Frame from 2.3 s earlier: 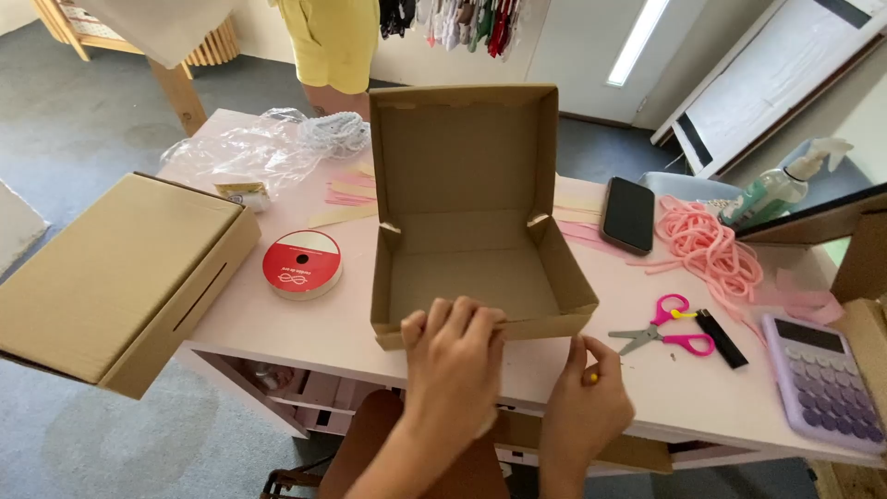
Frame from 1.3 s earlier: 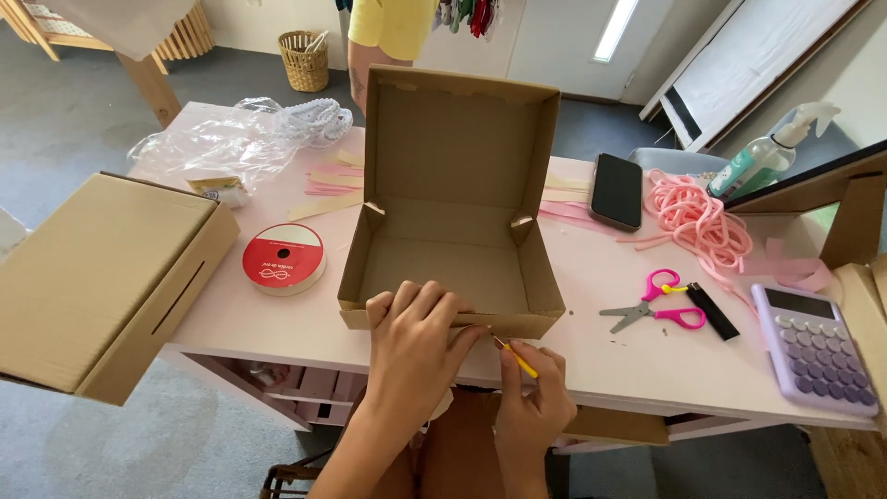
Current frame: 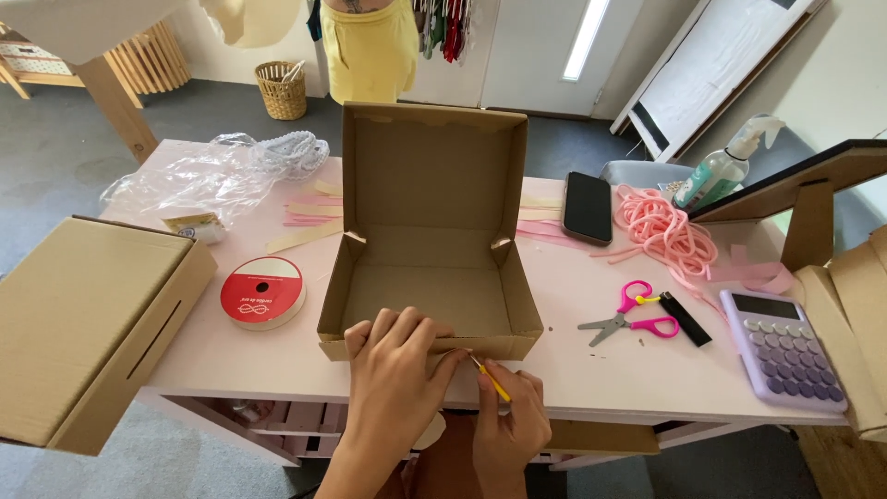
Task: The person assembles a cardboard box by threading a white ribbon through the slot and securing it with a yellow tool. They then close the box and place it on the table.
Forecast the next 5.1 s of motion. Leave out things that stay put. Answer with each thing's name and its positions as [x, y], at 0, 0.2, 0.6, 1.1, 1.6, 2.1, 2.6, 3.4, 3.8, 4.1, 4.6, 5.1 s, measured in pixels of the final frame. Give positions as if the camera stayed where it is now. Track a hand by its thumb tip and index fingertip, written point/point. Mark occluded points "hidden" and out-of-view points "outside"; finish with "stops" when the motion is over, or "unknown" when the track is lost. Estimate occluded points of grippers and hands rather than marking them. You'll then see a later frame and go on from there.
yellow hook tool: [495, 384] [499, 386] [499, 388] [498, 387] [500, 391] [494, 391] [566, 427] [503, 396] [495, 399] [494, 398] [496, 401] [479, 376]
right hand: [483, 377]/[491, 367] [486, 379]/[492, 368] [486, 380]/[494, 371] [484, 380]/[491, 370] [488, 383]/[492, 372] [483, 381]/[489, 373] [558, 414]/[556, 412] [486, 389]/[489, 379] [482, 386]/[481, 377] [482, 385]/[482, 377] [483, 387]/[482, 378] [534, 407]/[534, 386]

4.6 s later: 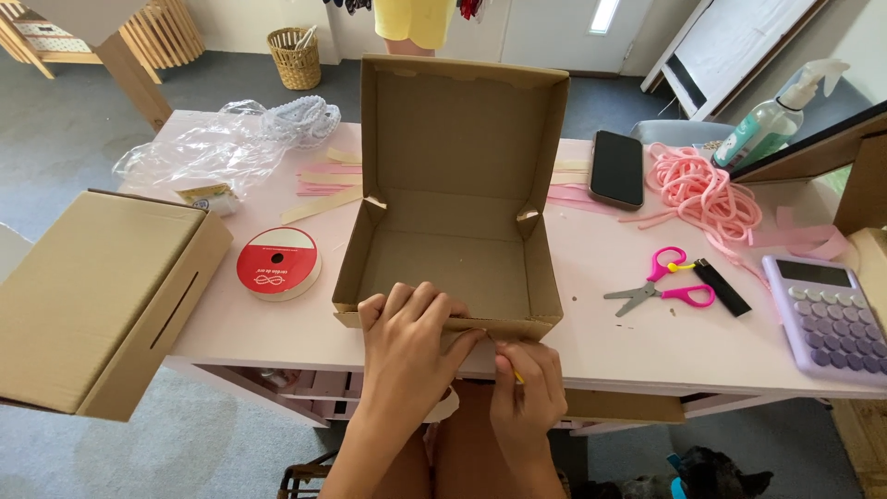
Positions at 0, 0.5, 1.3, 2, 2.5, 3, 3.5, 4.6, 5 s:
yellow hook tool: [516, 373] [498, 347] [471, 307] [473, 326] [474, 339] [471, 339] [467, 340] [462, 339] [454, 339]
cream white ribbon piece: [446, 406] [446, 406] [422, 364] [402, 329] [398, 339] stops
left hand: [481, 328]/[461, 321] [470, 331]/[460, 323] [460, 342]/[443, 344] [455, 356]/[445, 367] [454, 358]/[437, 379] [448, 359]/[435, 378] [448, 360]/[437, 377] [456, 360]/[439, 373] [461, 360]/[438, 376]
right hand: [502, 359]/[501, 349] [557, 381]/[556, 359] [476, 340]/[468, 337] [466, 357]/[476, 353] [476, 358]/[475, 354] [472, 368]/[476, 370] [517, 349]/[486, 364] [480, 356]/[490, 360] [483, 354]/[489, 358]

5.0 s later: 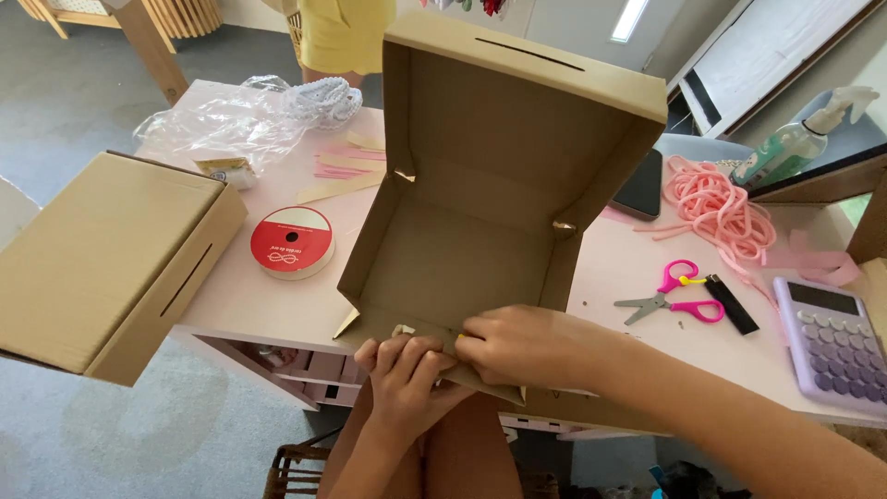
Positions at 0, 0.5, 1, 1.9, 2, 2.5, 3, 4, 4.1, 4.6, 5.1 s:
cardboard box with ribbon handle: [485, 212] [489, 218] [487, 223] [473, 225] [474, 221] [485, 224] [488, 222] [491, 222] [490, 221] [519, 223] [519, 227]
yellow hook tool: [460, 335] [468, 324] [476, 311] [497, 254] [490, 260] [514, 247] [590, 240] stops
cream white ribbon piece: [403, 330] [406, 327] [408, 324] [484, 323] [479, 323] [492, 312] [479, 307] [499, 290] [501, 290] [502, 320] [510, 323]
pink-handled scissors: [669, 298] [669, 298] [669, 298] [669, 298] [669, 298] [669, 298] [713, 312] [723, 331] stops
left hand: [468, 358]/[443, 371] [473, 363]/[456, 360] [455, 354]/[455, 357] [482, 373]/[459, 358] [468, 357]/[461, 360] [486, 340]/[473, 337] [485, 332]/[469, 315] [496, 361]/[482, 349] [506, 358]/[496, 344] [520, 293]/[518, 312] [513, 332]/[506, 301]
right hand: [488, 353]/[494, 358] [480, 356]/[486, 354] [486, 343]/[486, 338] [504, 282]/[505, 293] [494, 289]/[495, 302] [507, 283]/[497, 271] [616, 288]/[642, 267] [511, 223]/[503, 240] [515, 225]/[510, 233] [532, 306]/[534, 312] [532, 322]/[534, 336]

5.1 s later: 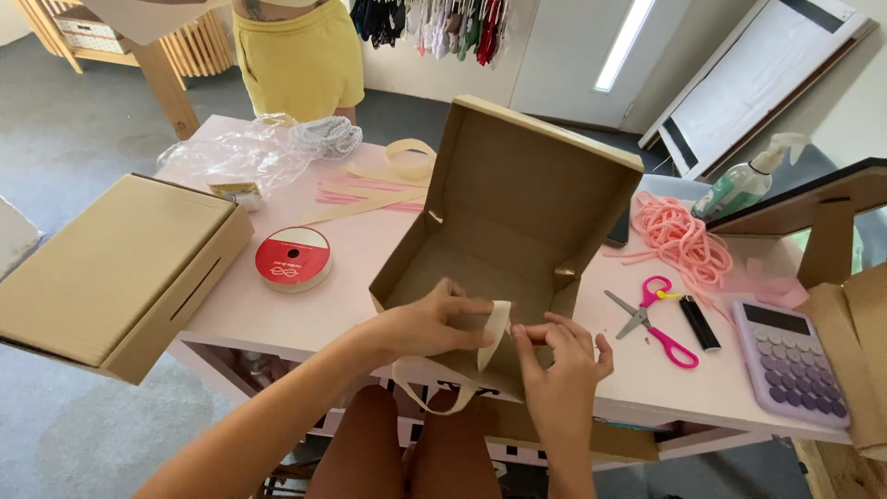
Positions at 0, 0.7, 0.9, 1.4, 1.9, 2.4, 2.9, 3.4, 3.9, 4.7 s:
cardboard box with ribbon handle: [502, 247] [495, 243] [495, 245] [494, 241] [477, 231] [485, 253] [462, 227] stops
cream white ribbon piece: [493, 333] [522, 313] [533, 311] [536, 290] [530, 322] [524, 312] [496, 322] [495, 305] [495, 304] [484, 306]
left hand: [495, 338]/[491, 314] [498, 333]/[493, 355] [503, 359]/[501, 360] [503, 357]/[502, 360] [509, 310]/[513, 327] [530, 343]/[476, 368] [502, 285]/[479, 335] [517, 331]/[504, 330] [502, 316]/[499, 304] [491, 302]/[495, 309]
right hand: [514, 334]/[515, 347] [559, 298]/[556, 298] [563, 260]/[574, 264] [591, 226]/[599, 228] [568, 367]/[571, 367] [571, 290]/[572, 289] [532, 324]/[529, 323] [516, 287]/[508, 288] [513, 290]/[507, 287] [499, 312]/[498, 305]

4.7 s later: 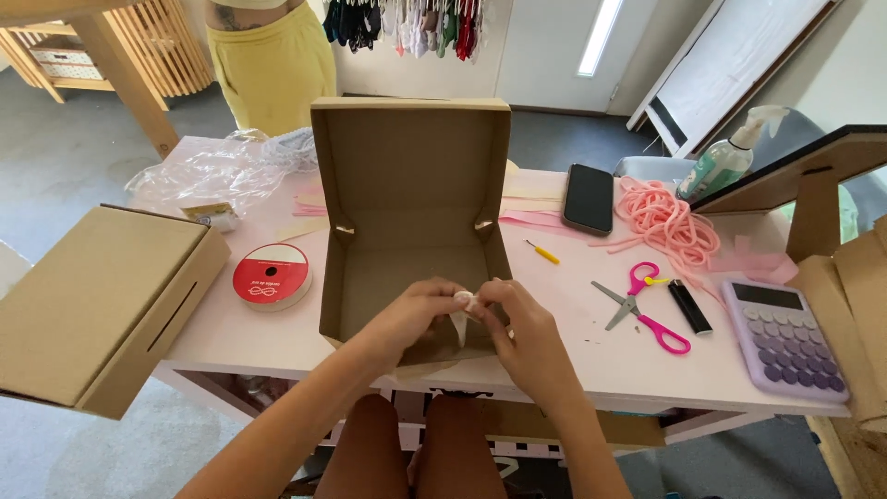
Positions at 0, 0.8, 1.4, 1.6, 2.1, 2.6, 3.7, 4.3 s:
cream white ribbon piece: [463, 308] [464, 303] [501, 279] [481, 269] [490, 275] [488, 287] [487, 292] [439, 306]
left hand: [469, 303]/[476, 310] [472, 292]/[473, 318] [484, 302]/[486, 331] [472, 290]/[488, 307] [481, 310]/[480, 313] [486, 314]/[486, 325] [482, 324]/[469, 354] [430, 347]/[408, 336]
right hand: [479, 313]/[476, 306] [490, 307]/[486, 307] [528, 247]/[528, 247] [530, 258]/[551, 244] [470, 282]/[466, 288] [500, 256]/[495, 270] [492, 276]/[485, 281] [398, 392]/[414, 358]

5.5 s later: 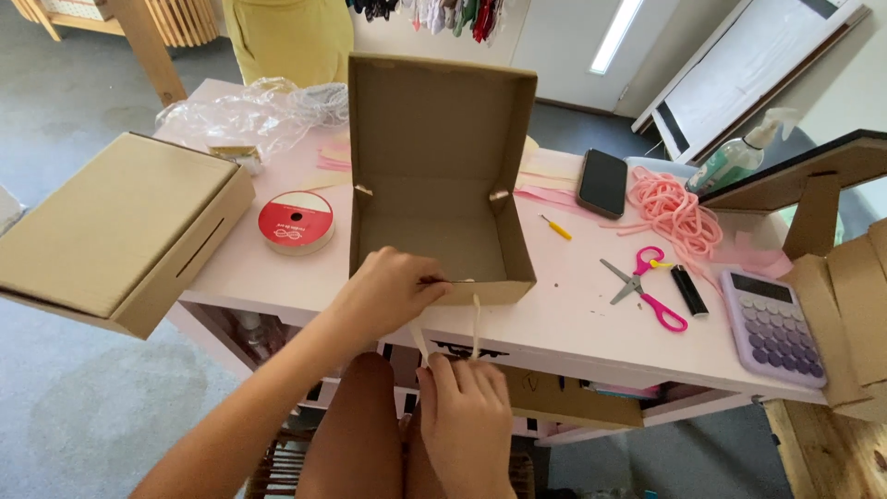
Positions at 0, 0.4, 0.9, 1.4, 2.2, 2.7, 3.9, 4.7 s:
cardboard box with ribbon handle: [438, 194] [440, 187] [457, 203] [473, 240] [502, 280] [493, 297] [473, 305] [481, 296]
cream white ribbon piece: [457, 347] [439, 343] [435, 359] [468, 376] [469, 351] [448, 362] [467, 377] hidden
left hand: [447, 284]/[432, 292] [404, 157]/[398, 138] [405, 84]/[399, 93] [422, 184]/[395, 127] [435, 274]/[421, 213] [451, 309]/[491, 256] [429, 350]/[450, 322] [461, 303]/[437, 324]
right hand: [424, 372]/[430, 368] [421, 380]/[438, 362] [443, 385]/[443, 389] [506, 370]/[486, 374] [506, 336]/[482, 334] [486, 323]/[511, 350] [481, 353]/[481, 308] [504, 338]/[499, 297]

